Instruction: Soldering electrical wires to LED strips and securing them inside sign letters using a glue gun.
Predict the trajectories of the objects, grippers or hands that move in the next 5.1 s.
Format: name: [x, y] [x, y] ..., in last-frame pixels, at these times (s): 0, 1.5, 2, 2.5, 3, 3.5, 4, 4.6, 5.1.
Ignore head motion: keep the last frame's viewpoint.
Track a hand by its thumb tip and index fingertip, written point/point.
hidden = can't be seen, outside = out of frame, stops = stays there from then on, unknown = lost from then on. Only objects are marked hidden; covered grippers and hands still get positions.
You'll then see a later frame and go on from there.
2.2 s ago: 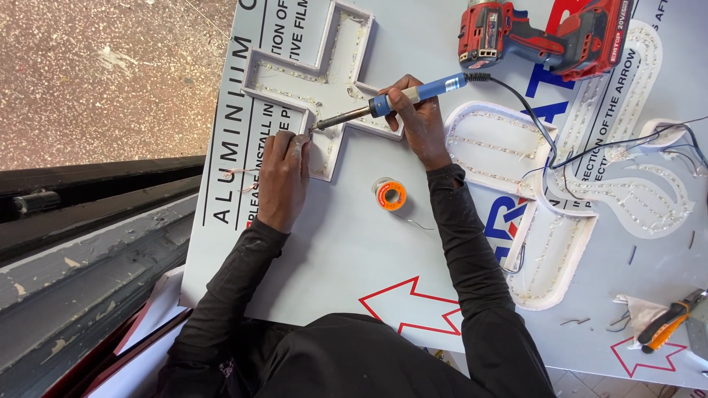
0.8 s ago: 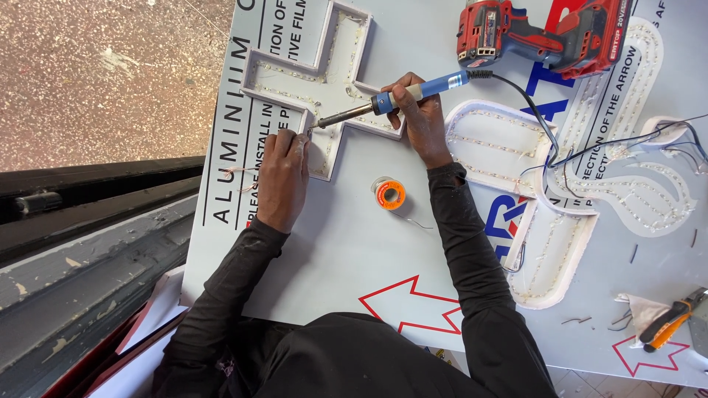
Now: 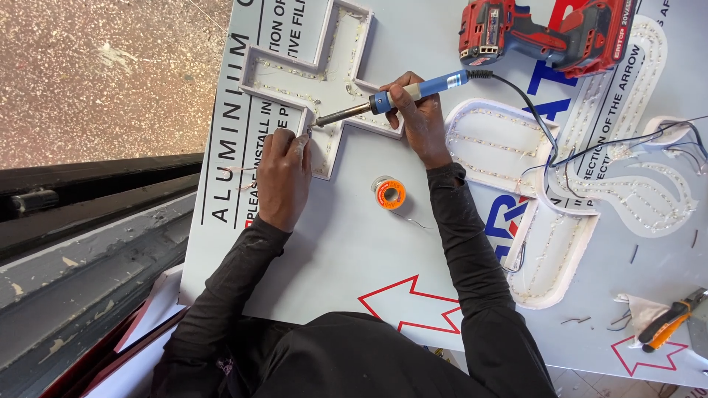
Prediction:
blue soldering iron: [389, 101] [391, 100] [394, 97] [408, 95] [563, 208] [526, 386] outside outside outside
orange spool of solder wire: [389, 193] [389, 193] [389, 193] [389, 193] [389, 193] [389, 193] [389, 191] [457, 299] [636, 396]
left hand: [304, 142]/[304, 137] [304, 142]/[306, 139] [302, 142]/[306, 139] [305, 144]/[306, 136] [345, 207]/[348, 207] [404, 277]/[406, 272] [394, 230]/[408, 194] [476, 307]/[461, 305] outside
right hand: [394, 85]/[390, 99] [392, 87]/[389, 99] [400, 81]/[398, 96] [418, 79]/[405, 91] [592, 197]/[560, 193] [541, 370]/[520, 356] outside outside outside

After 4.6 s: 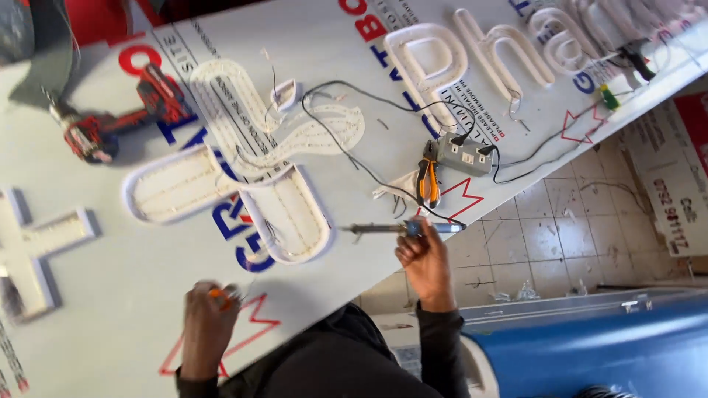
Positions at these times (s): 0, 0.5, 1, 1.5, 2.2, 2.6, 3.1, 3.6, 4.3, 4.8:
blue soldering iron: [407, 229] [391, 200] [392, 193] [352, 169] [475, 116] [427, 50] outside [362, 31] [370, 13] [370, 13]
orange spool of solder wire: [226, 297] [371, 244] [364, 254] [359, 251] [361, 200] [363, 179] [393, 143] [404, 131] [404, 124] [404, 124]
left hand: [231, 290]/[225, 298] [383, 248]/[370, 249] [373, 254]/[373, 249] [370, 265]/[365, 248] [369, 199]/[364, 188] [370, 180]/[364, 164] [403, 146]/[394, 129] [413, 139]/[405, 116] [435, 145]/[412, 115] [505, 172]/[497, 150]
right hand: [425, 225]/[413, 226] [392, 226]/[388, 208] [381, 203]/[389, 203] [339, 191]/[352, 191] [503, 122]/[483, 120] outside outside [366, 8]/[367, 24] [469, 42]/[461, 59] [582, 43]/[580, 41]

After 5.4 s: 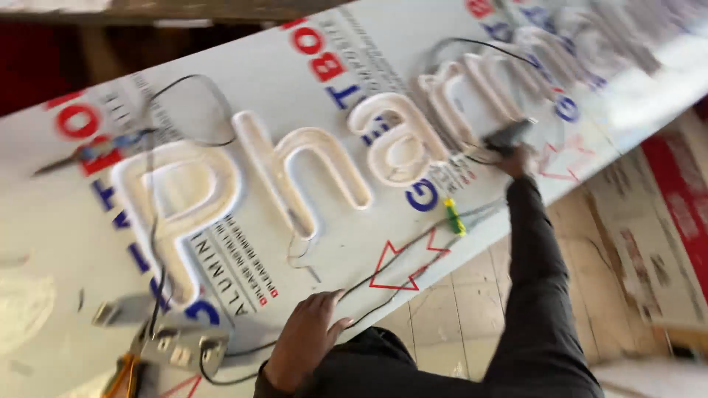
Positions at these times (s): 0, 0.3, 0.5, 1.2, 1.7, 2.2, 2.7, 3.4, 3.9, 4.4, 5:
black hot glue gun: [508, 137] [533, 116] [430, 116] [318, 179] [323, 165] [326, 158] [325, 159] [319, 174] [318, 175] [323, 180] [323, 181]
left hand: [348, 326]/[342, 296] [334, 308]/[320, 284] [320, 276]/[305, 260] [313, 235]/[302, 220] [377, 254]/[366, 234] [386, 255]/[397, 254] [381, 253]/[395, 255] [378, 252]/[380, 259] [377, 252]/[379, 258] [371, 256]/[371, 255] [320, 229]/[306, 219]
right hand: [497, 164]/[508, 150] [501, 134]/[513, 121] [420, 146]/[419, 142] [308, 193]/[323, 199] [310, 190]/[315, 184] [311, 177]/[319, 178] [315, 172]/[321, 180] [305, 182]/[320, 183] [305, 182]/[319, 181] [313, 184]/[322, 185] [313, 185]/[321, 186]

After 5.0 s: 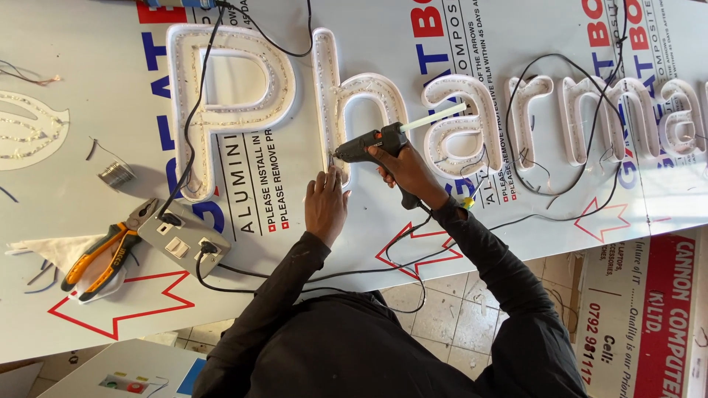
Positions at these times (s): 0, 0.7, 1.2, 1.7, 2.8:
left hand: [349, 191]/[339, 175] [351, 196]/[338, 175] [350, 195]/[337, 175] [350, 197]/[337, 175] [352, 240]/[341, 246]
right hand: [370, 146]/[373, 151] [370, 149]/[374, 148] [369, 153]/[375, 156] [369, 154]/[377, 158] [389, 170]/[386, 155]

